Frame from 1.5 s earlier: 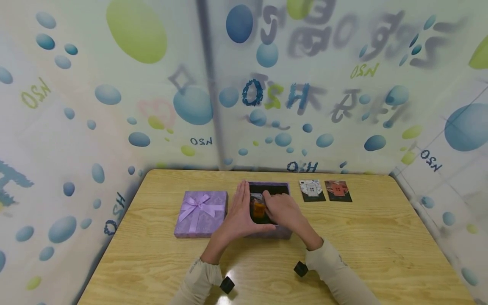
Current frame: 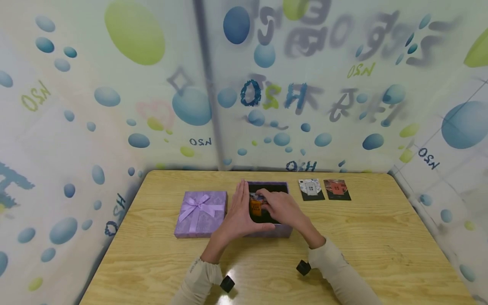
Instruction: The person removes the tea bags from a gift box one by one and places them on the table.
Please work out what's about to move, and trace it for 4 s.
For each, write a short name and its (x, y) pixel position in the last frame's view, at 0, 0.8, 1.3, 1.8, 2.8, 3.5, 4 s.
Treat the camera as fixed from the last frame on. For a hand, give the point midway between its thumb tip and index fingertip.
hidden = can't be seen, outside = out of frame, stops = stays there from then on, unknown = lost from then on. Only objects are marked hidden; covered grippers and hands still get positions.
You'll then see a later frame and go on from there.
tea bag with orange label: (258, 206) (258, 203) (261, 199) (270, 193) (309, 177) (337, 175) (352, 181)
right hand: (255, 200) (255, 196) (260, 191) (270, 184) (313, 165) (340, 165) (355, 172)

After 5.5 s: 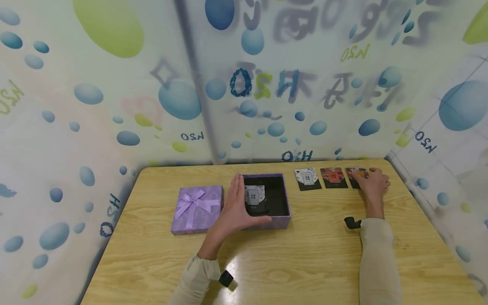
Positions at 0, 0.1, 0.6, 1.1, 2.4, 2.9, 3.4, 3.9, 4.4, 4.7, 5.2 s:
right hand: (360, 170) (360, 169) (356, 164) (334, 161) (273, 173) (258, 188) (255, 198) (253, 197) (252, 197) (252, 193) (253, 198)

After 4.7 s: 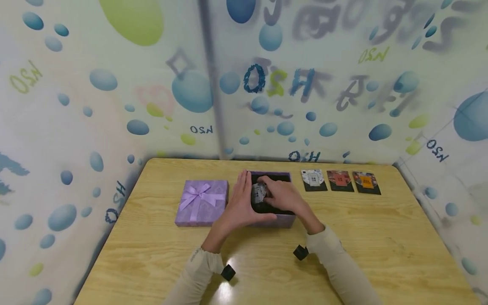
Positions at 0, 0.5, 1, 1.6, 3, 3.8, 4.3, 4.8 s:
tea bag with pale grey label: (259, 195) (259, 199) (259, 193) (259, 194) (287, 197) (314, 197) (318, 207) (317, 208)
right hand: (257, 190) (259, 195) (255, 187) (254, 187) (287, 187) (316, 191) (319, 201) (319, 200)

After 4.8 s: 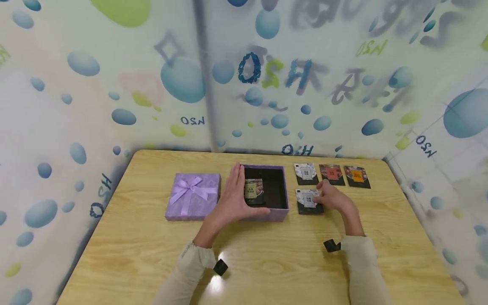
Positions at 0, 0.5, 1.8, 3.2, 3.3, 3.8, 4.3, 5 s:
right hand: (311, 194) (315, 192) (299, 185) (251, 187) (252, 188) (253, 187) (251, 184) (251, 183)

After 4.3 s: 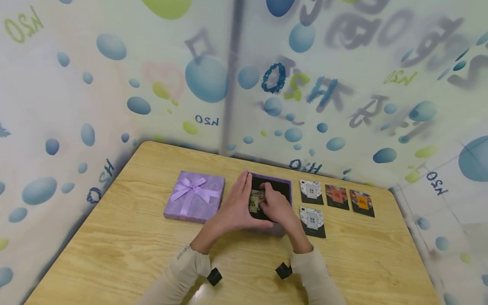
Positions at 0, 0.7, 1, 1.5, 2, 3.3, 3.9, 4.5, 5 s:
tea bag with olive-beige label: (256, 202) (256, 203) (256, 201) (256, 202) (258, 202) (294, 206) (312, 207) (332, 213) (345, 223)
right hand: (256, 194) (255, 193) (255, 192) (253, 192) (257, 195) (299, 198) (317, 197) (337, 207) (348, 218)

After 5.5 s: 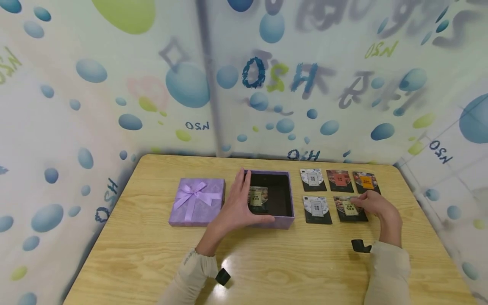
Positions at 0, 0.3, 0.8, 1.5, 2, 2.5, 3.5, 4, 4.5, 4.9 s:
right hand: (354, 203) (354, 204) (355, 201) (326, 182) (297, 184) (287, 185) (260, 195) (255, 195) (254, 188) (257, 193)

